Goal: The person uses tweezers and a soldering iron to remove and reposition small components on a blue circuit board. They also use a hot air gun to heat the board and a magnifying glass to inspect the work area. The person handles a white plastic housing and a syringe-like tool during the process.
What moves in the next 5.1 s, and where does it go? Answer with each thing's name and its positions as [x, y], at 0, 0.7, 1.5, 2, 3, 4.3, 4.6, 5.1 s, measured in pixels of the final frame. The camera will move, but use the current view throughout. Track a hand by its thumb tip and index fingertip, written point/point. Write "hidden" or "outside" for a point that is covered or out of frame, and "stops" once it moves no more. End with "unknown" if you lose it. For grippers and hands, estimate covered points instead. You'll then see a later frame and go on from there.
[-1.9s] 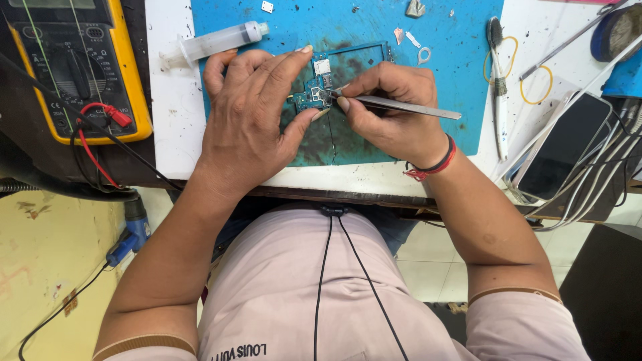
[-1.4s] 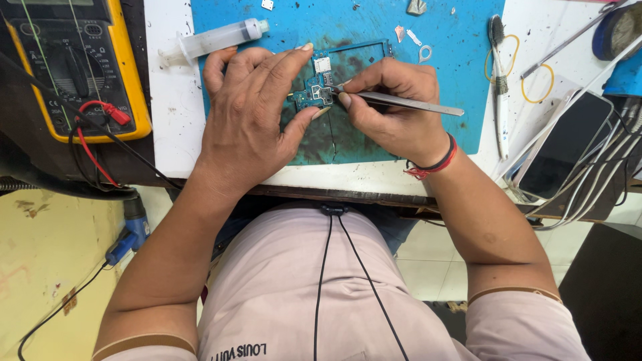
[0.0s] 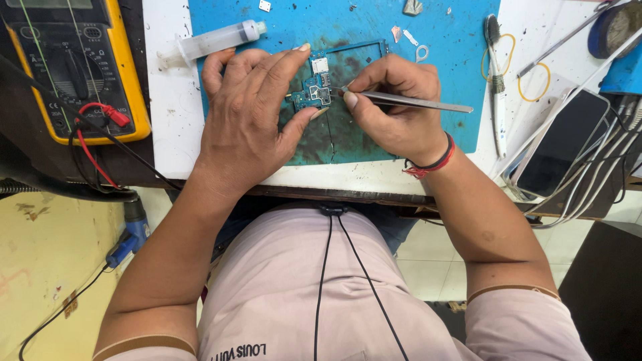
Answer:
metal tweezers: [406, 100] [532, 209] hidden hidden [397, 123] [406, 128] stops
white magnifying loupe: hidden hidden hidden hidden [333, 131] [330, 105] stops
left hand: [318, 116]/[300, 54] [319, 117]/[302, 46] [322, 121]/[309, 54] [334, 132]/[307, 55] [337, 150]/[332, 107] [333, 121]/[323, 84] stops
right hand: [350, 93]/[358, 92] [508, 135]/[453, 136] [571, 104]/[533, 105] outside [361, 123]/[347, 118] [375, 111]/[383, 104] stops

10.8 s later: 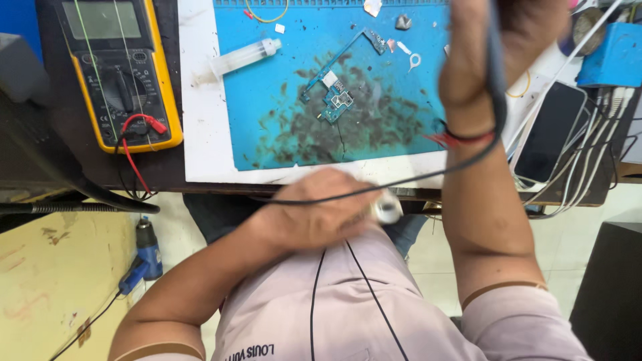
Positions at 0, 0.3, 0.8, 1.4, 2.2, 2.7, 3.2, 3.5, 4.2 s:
white magnifying loupe: [385, 209] [369, 192] [339, 105] stops
grey soldering iron: [495, 45] [564, 91] [459, 140] [413, 154] stops
left hand: [366, 223]/[378, 190] [360, 205]/[364, 168] [341, 118]/[335, 87] [342, 119]/[336, 85] [341, 121]/[332, 89] stops
right hand: outside [576, 107]/[578, 82] [442, 117]/[448, 110] [379, 130]/[391, 127] [371, 128]/[383, 127] stops

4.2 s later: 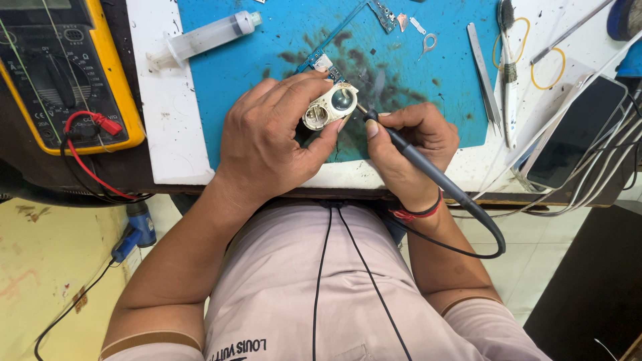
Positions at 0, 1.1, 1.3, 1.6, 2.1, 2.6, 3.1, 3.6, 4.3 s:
grey soldering iron: [418, 159] [418, 158] [419, 159] [420, 158] [429, 156] [411, 163] [437, 172] [415, 154] [423, 156]
right hand: [373, 122]/[389, 123] [373, 122]/[390, 123] [373, 121]/[390, 122] [376, 122]/[391, 121] [390, 117]/[404, 117] [384, 120]/[396, 119] [397, 127]/[404, 127] [383, 118]/[399, 107] [374, 117]/[392, 119]

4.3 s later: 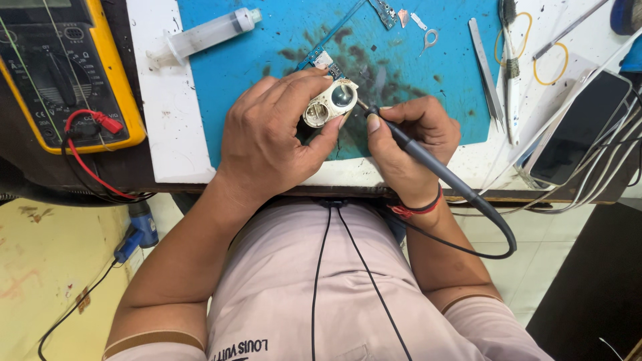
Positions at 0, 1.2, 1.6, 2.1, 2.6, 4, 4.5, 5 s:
right hand: [374, 116]/[391, 118] [374, 117]/[390, 119] [373, 117]/[390, 119] [374, 115]/[391, 117] [374, 116]/[390, 118] [393, 105]/[405, 108] [383, 107]/[398, 108] [384, 116]/[398, 117]

